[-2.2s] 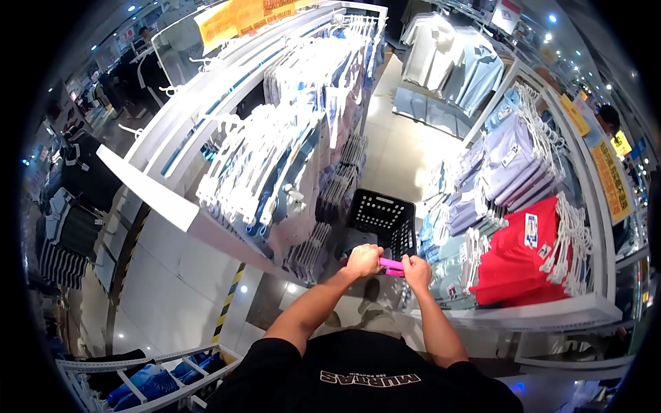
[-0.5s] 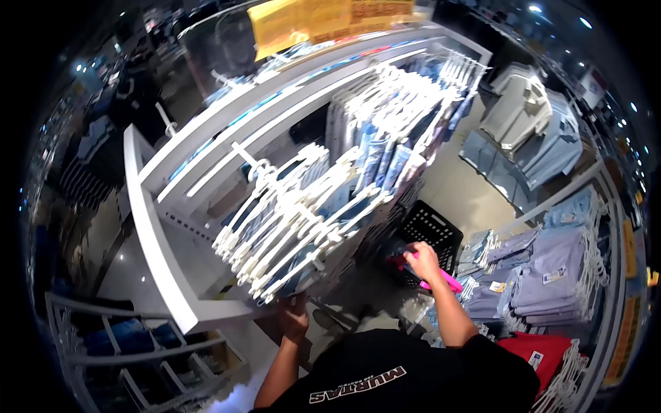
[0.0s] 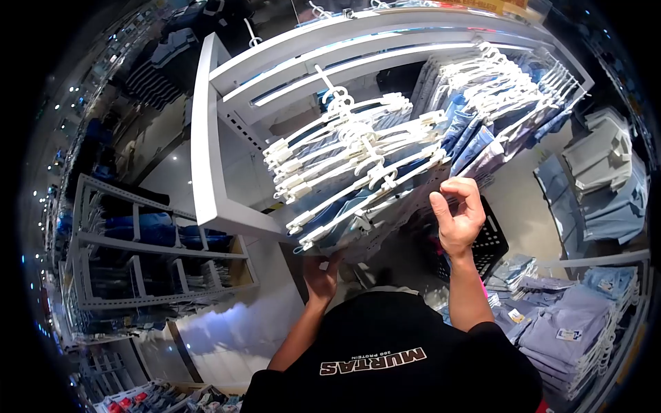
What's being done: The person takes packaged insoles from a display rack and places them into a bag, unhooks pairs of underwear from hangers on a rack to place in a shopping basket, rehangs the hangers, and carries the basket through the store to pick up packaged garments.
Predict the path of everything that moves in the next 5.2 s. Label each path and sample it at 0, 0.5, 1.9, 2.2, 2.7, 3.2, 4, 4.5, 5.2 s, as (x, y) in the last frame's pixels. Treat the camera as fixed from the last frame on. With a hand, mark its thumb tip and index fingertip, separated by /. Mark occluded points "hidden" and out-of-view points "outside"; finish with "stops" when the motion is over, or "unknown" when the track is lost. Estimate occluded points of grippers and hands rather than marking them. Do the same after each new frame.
pale grey underwear with teal waistband on hanger: (374, 215) (362, 231) (429, 231) (440, 263) (417, 241) (426, 261) (461, 268) (433, 232) (365, 189)
blue patterned underwear with navy waistband on hanger: hidden (358, 211) (358, 211) (384, 202) (389, 213) (398, 213) (405, 248) (330, 295) (366, 284)
bunch of light blue underwear on hangers: hidden (376, 181) (376, 181) (376, 181) (376, 181) (389, 174) (398, 221) (321, 279) (347, 274)
left hand: (338, 252)/(329, 243) (336, 274)/(322, 268) (323, 252)/(292, 247) (314, 238)/(301, 231) (340, 227)/(322, 212) (339, 183)/(342, 163) (347, 224)/(356, 209) (290, 295)/(294, 287) (313, 299)/(313, 290)
right hand: (429, 196)/(444, 188) (406, 201)/(410, 188) (467, 212)/(482, 218) (457, 208)/(476, 218) (450, 207)/(468, 215) (458, 212)/(474, 218) (497, 213)/(512, 220) (453, 179)/(462, 177) (354, 140)/(355, 127)

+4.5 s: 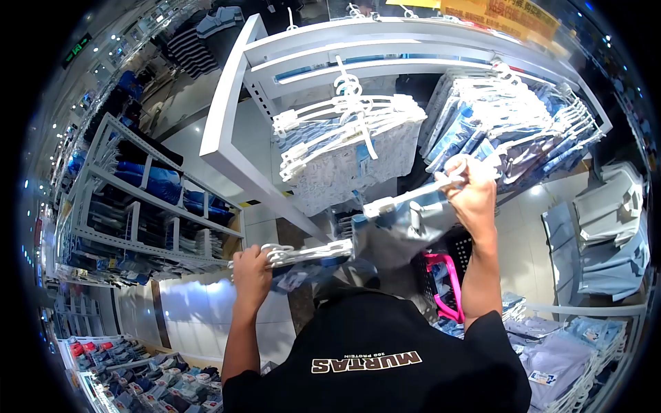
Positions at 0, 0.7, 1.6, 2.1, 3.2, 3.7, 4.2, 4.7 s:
pale grey underwear with teal waistband on hanger: (411, 219) (357, 166) (350, 162) (350, 162) hidden hidden hidden hidden
blue patterned underwear with navy waistband on hanger: (305, 271) (341, 272) (368, 253) (382, 229) (365, 189) (393, 220) (399, 235) (405, 244)
bunch of light blue underwear on hangers: (299, 253) (328, 259) (369, 229) (382, 190) (351, 163) stops
left hand: (267, 261)/(272, 255) (289, 274)/(291, 265) (350, 237)/(350, 229) (352, 223)/(321, 180) (315, 205)/(308, 194) (359, 265)/(356, 254) (375, 273)/(372, 271) (381, 288)/(377, 279)
right hand: (441, 175)/(450, 174) (356, 125)/(359, 113) (380, 245)/(380, 223) (425, 199)/(420, 179) (393, 149)/(397, 137) (408, 170)/(420, 170) (455, 199)/(459, 198) (454, 203)/(462, 201)

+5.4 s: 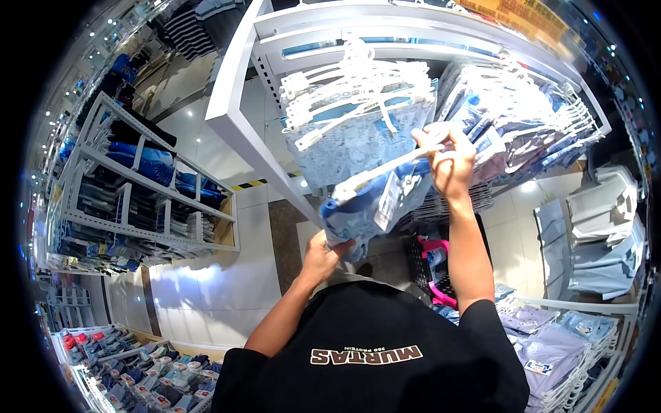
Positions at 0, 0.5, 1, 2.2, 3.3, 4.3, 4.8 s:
black shopping basket with pink handle: (436, 268) (436, 268) (436, 268) (436, 268) (472, 227) (529, 224) (557, 218)
blue patterned underwear with navy waistband on hanger: (377, 201) (350, 170) (352, 166) (357, 154) stops
pale pink underwear on hanger: (511, 153) (511, 153) (511, 153) (511, 153) (511, 153) (511, 153) (549, 158)
left hand: (352, 240)/(349, 238) (333, 231)/(330, 226) (337, 231)/(333, 224) (334, 212)/(324, 204) (363, 243)/(363, 245) (492, 166)/(487, 140) (515, 148)/(511, 138)
right hand: (420, 135)/(427, 133) (380, 106)/(385, 96) (382, 101)/(387, 82) (380, 217)/(381, 212) (432, 239)/(441, 235) (502, 233)/(509, 231) (529, 208)/(533, 204)

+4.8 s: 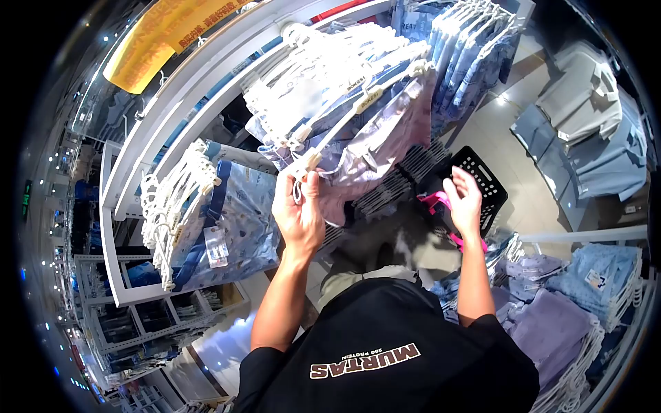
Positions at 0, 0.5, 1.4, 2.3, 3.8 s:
pale pink underwear on hanger: (372, 150) (374, 196) (442, 234) (408, 226) hidden
light blue patterned underwear on hanger: (346, 122) (346, 122) (346, 122) (353, 138) (442, 240)
left hand: (310, 174)/(308, 156) (320, 194)/(319, 175) (405, 285)/(401, 277) (319, 153)/(299, 137) (393, 274)/(399, 266)
right hand: (445, 182)/(453, 170) (383, 119)/(382, 89) (458, 152)/(437, 145) (417, 170)/(425, 163) (483, 166)/(470, 153)

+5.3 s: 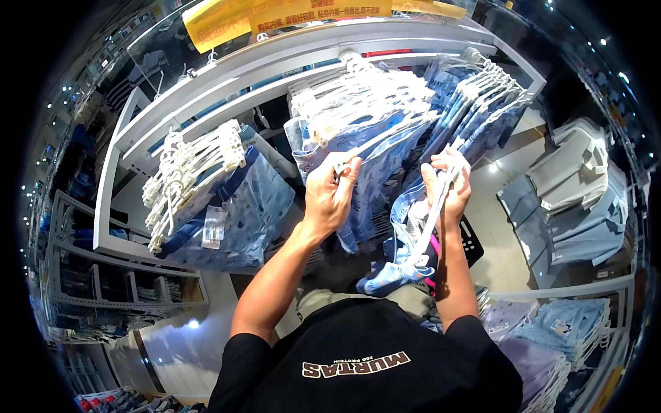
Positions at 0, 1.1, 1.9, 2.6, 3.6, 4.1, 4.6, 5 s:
black shopping basket with pink handle: (459, 248) (459, 248) (459, 248) (459, 248) (449, 233) (451, 236) (469, 229) (479, 225)
pale pink underwear on hanger: (417, 222) hidden (415, 208) (368, 184) (387, 170) stops
light blue patterned underwear on hanger: (401, 248) hidden (392, 219) (334, 188) hidden hidden hidden hidden
blue wave-print underwear on hanger: (374, 176) (422, 250) (377, 210) (315, 178) hidden hidden hidden hidden
left hand: (357, 162)/(358, 161) (374, 285)/(385, 275) (355, 249)/(356, 241) (344, 246)/(339, 242) (375, 268)/(373, 263) (396, 266)/(396, 261) (453, 235)/(466, 226) (473, 224)/(476, 219)
right hand: (424, 167)/(436, 165) (463, 207)/(465, 192) (409, 138)/(429, 129) (399, 116)/(401, 97) (429, 248)/(444, 248) (436, 249)/(444, 253) (462, 239)/(463, 239) (479, 226)/(478, 227)

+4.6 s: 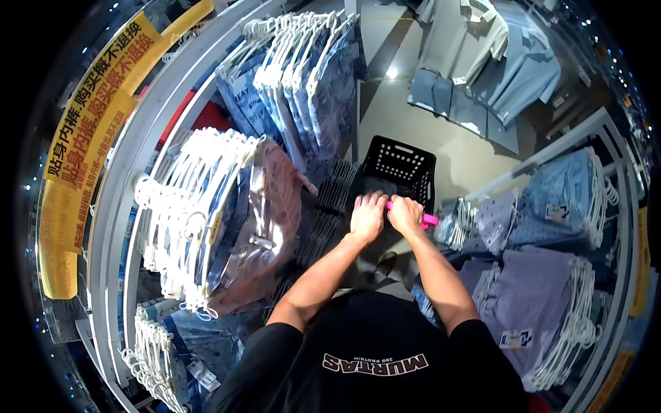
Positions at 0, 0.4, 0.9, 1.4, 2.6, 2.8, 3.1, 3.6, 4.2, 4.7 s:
black shopping basket with pink handle: (397, 180) (406, 163) (405, 144) (395, 124) (383, 126) stops
blue and white patterned underwear on hanger: (336, 93) (336, 93) (336, 93) (336, 93) (333, 91) (337, 93) (341, 90) (384, 90) (426, 85) (372, 111)
left hand: (381, 212)/(386, 194) (394, 181)/(394, 173) (403, 154)/(401, 145) (417, 137)/(411, 119) (331, 114)/(328, 117) (344, 126)/(333, 122) (360, 122)/(357, 122) (347, 129)/(339, 131) (315, 103)/(286, 105) (328, 75)/(311, 78)
right hand: (393, 207)/(394, 205) (401, 177)/(402, 177) (408, 151)/(409, 149) (416, 132)/(418, 128) (401, 82)/(392, 77) (379, 35)/(373, 23) (335, 44)/(321, 26) (361, 16)/(357, 15) (367, 44)/(366, 53) (364, 52)/(363, 45)

